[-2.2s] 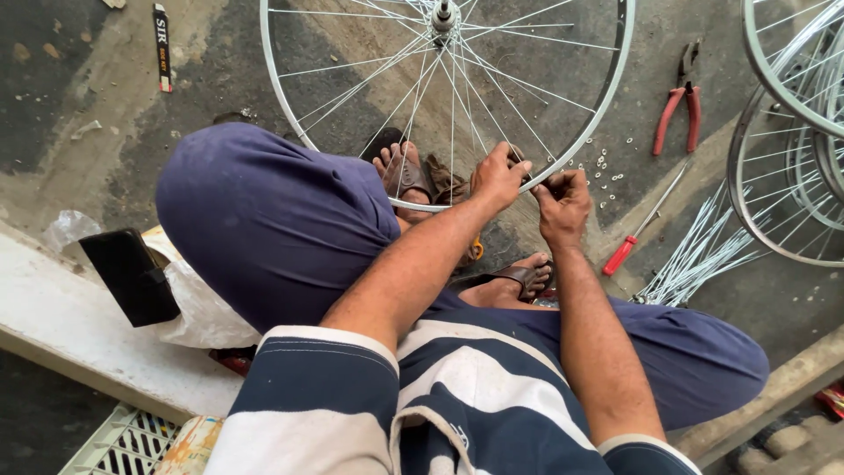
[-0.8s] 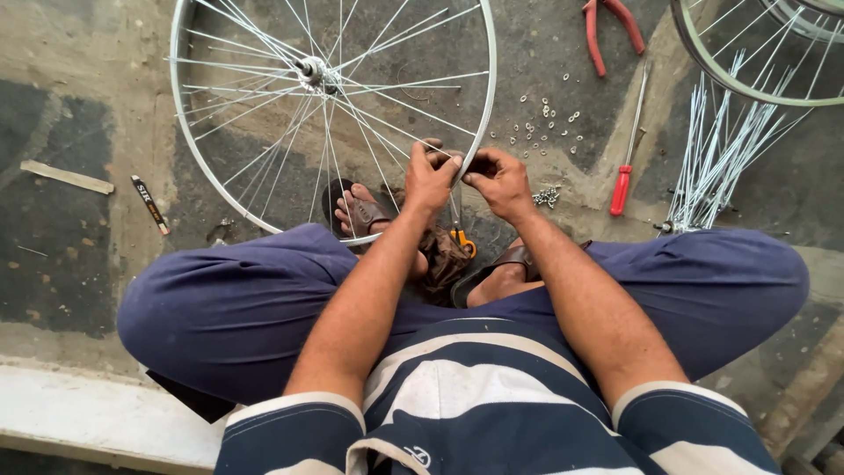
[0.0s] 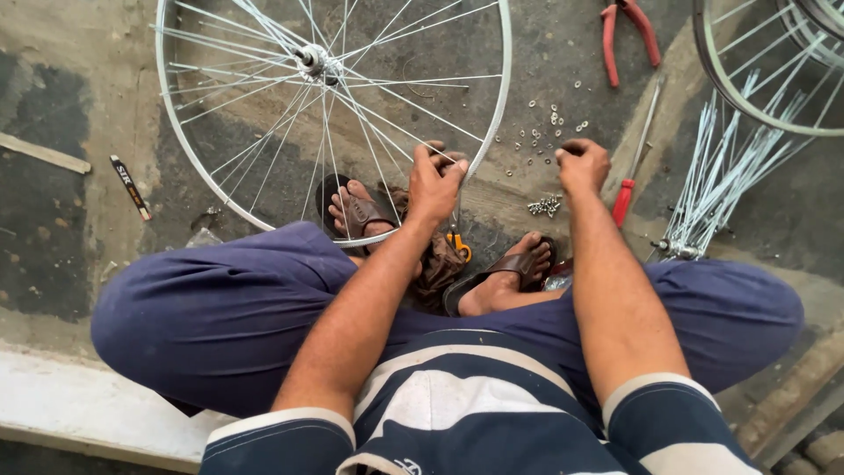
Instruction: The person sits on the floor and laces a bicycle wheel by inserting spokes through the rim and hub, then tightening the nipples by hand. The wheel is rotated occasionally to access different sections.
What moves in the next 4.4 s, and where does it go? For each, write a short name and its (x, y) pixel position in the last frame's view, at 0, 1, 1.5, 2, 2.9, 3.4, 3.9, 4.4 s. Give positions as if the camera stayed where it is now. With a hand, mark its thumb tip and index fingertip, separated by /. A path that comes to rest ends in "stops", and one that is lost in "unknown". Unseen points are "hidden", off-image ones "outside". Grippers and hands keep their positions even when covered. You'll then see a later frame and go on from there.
silver spoked bicycle wheel: (326, 69) (342, 73) (335, 74) (334, 69) (347, 73) (342, 66) (345, 61) (339, 67)
left hand: (464, 160)/(442, 143) (481, 165)/(459, 147) (478, 158)/(455, 143) (477, 163)/(454, 148) (480, 169)/(458, 156) (479, 162)/(454, 155) (449, 171)/(434, 165) (457, 168)/(442, 156)
right hand: (560, 150)/(565, 144) (564, 158)/(566, 152) (566, 188)/(566, 180) (562, 185)/(563, 188) (523, 178)/(524, 165) (503, 156)/(506, 147) (516, 140)/(520, 132) (474, 190)/(490, 176)

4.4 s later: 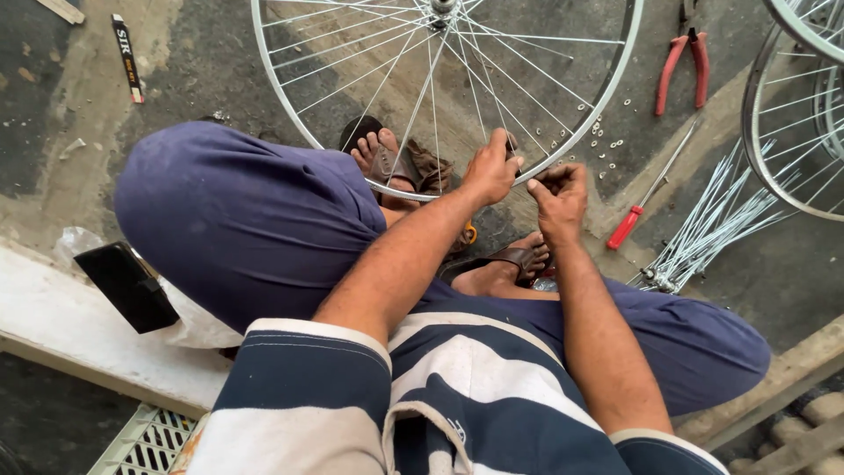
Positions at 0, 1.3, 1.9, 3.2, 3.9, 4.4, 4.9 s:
silver spoked bicycle wheel: (444, 16) (444, 7) (454, 7) (461, 4) (454, 10) (450, 12) (446, 19)
left hand: (520, 159)/(508, 142) (522, 159)/(510, 144) (537, 163)/(524, 140) (544, 163)/(529, 140) (539, 166)/(526, 144) (538, 168)/(522, 147) (529, 176)/(516, 140)
right hand: (532, 185)/(553, 175) (531, 181)/(549, 173) (541, 186)/(544, 174) (612, 141)/(616, 135) (611, 159)/(610, 152) (598, 170)/(605, 162) (587, 196)/(583, 186)

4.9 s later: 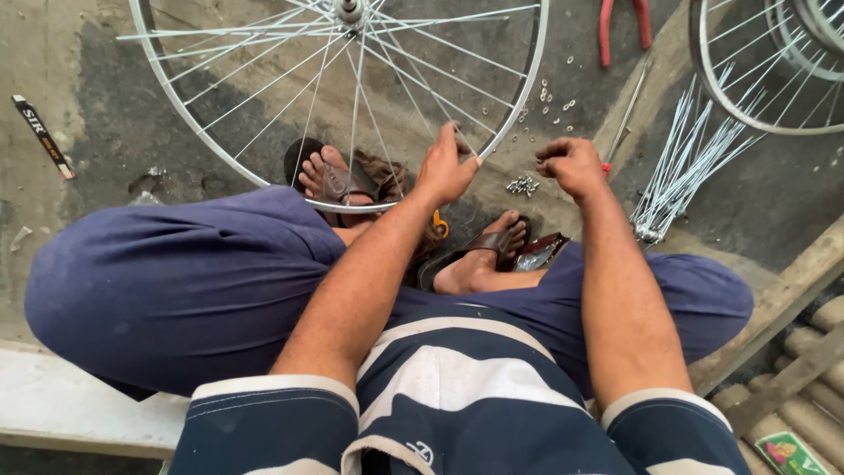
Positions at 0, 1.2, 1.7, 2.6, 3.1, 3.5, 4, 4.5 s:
silver spoked bicycle wheel: (347, 18) (361, 14) (382, 35) outside outside outside outside outside
left hand: (475, 161)/(455, 126) (504, 169)/(510, 155) (502, 180)/(509, 167) (354, 31)/(366, 43) (294, 13)/(299, 1) (305, 13)/(313, 19) (301, 16)/outside (361, 62)/(358, 74)
right hand: (544, 163)/(539, 154) (523, 154)/(520, 157) (513, 184)/(512, 172) (443, 176)/(443, 164) (428, 185)/(424, 177) (437, 179)/(432, 171) (446, 167)/(443, 162) (422, 185)/(416, 172)

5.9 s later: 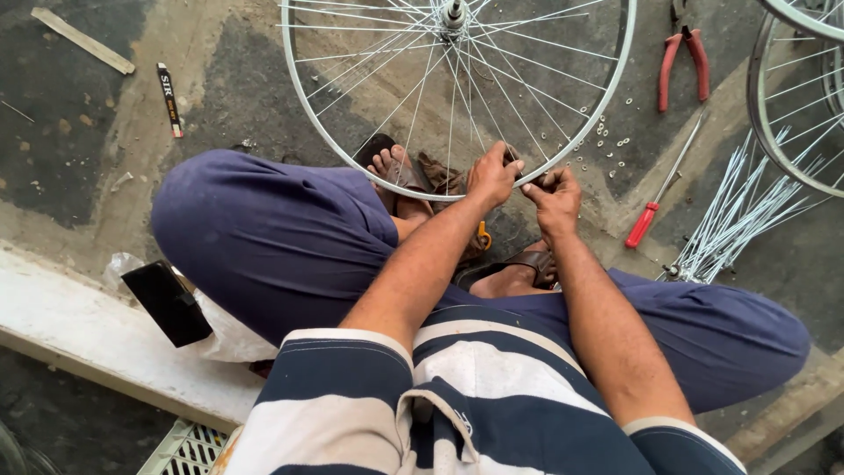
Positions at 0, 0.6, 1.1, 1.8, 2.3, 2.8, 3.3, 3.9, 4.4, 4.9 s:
silver spoked bicycle wheel: (454, 22) (455, 29) (460, 28) (450, 50) (448, 49) (450, 54) (456, 51) (460, 53) (474, 40) (473, 37)
left hand: (522, 162)/(512, 158) (521, 166)/(512, 162) (524, 175)/(515, 162) (522, 194)/(524, 180) (521, 190)/(524, 180) (520, 197)/(524, 185) (516, 190)/(526, 187) (516, 191)/(529, 190) (535, 174)/(543, 168) (567, 160)/(563, 149)
right hand: (525, 187)/(545, 184) (526, 188)/(545, 187) (527, 189)/(528, 183) (514, 209)/(516, 204) (507, 212)/(515, 201) (506, 215)/(515, 203) (538, 208)/(542, 196) (606, 154)/(612, 148) (604, 154)/(614, 146) (587, 205)/(588, 199)

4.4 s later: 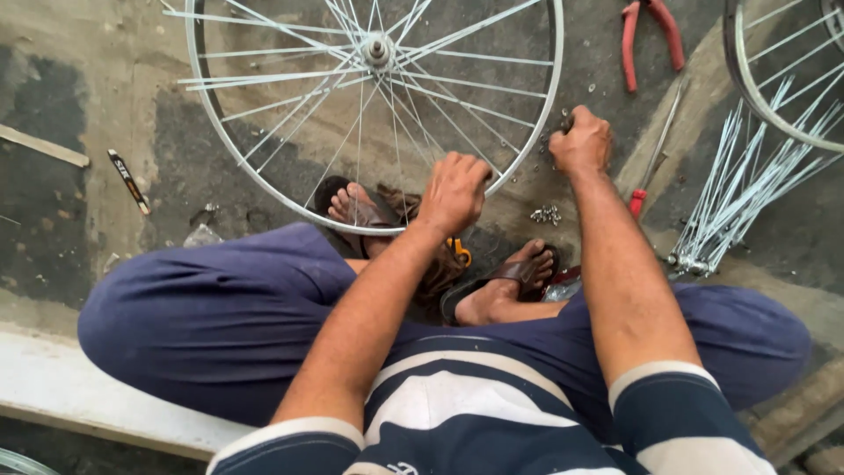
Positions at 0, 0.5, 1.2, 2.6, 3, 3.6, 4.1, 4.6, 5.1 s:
silver spoked bicycle wheel: (376, 57) (371, 56) (371, 56) (371, 56) (374, 40) (362, 40) (369, 40) (363, 45) (367, 39)
left hand: (477, 183)/(484, 175) (492, 175)/(487, 163) (470, 159)/(463, 149) (507, 167)/(516, 157) (464, 164)/(442, 149) (441, 183)/(436, 168) (472, 167)/(460, 154) stops
right hand: (563, 131)/(573, 120) (563, 184)/(564, 176) (543, 198)/(552, 191) (516, 173)/(528, 169) (496, 188)/(500, 180) (480, 193)/(484, 181) (482, 203)/(486, 196) (479, 191)/(494, 192) (485, 188)/(485, 182)

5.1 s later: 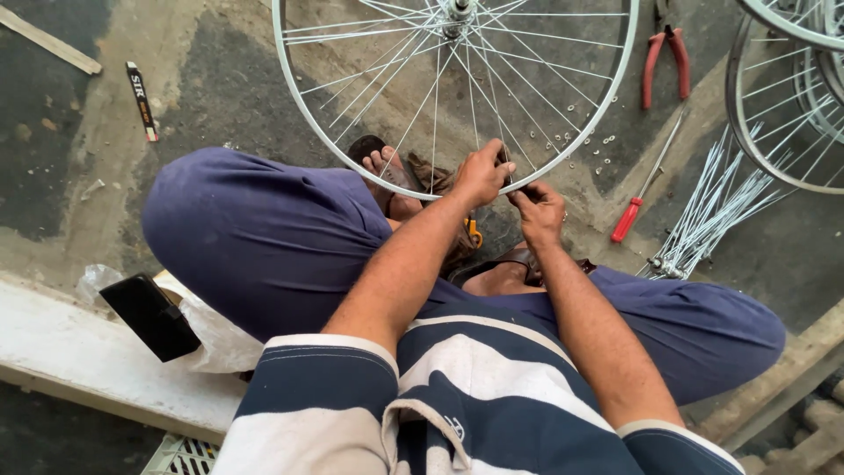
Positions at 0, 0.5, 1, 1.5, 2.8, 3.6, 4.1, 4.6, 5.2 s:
silver spoked bicycle wheel: (456, 20) (457, 17) (464, 23) (467, 20) (470, 19) (465, 12) (471, 27) stops
left hand: (513, 164)/(502, 158) (513, 168)/(500, 148) (519, 169)/(505, 147) (518, 170)/(507, 139) (519, 164)/(506, 145) (518, 170)/(498, 148) (410, 49)/(413, 48) (423, 93)/(421, 84) (398, 81)/(402, 32)
right hand: (516, 191)/(516, 185) (516, 185)/(517, 177) (519, 188)/(520, 179) (518, 186)/(521, 178) (516, 189)/(520, 183) (535, 166)/(554, 153) (545, 162)/(561, 149) (542, 164)/(562, 146) (538, 165)/(558, 147)

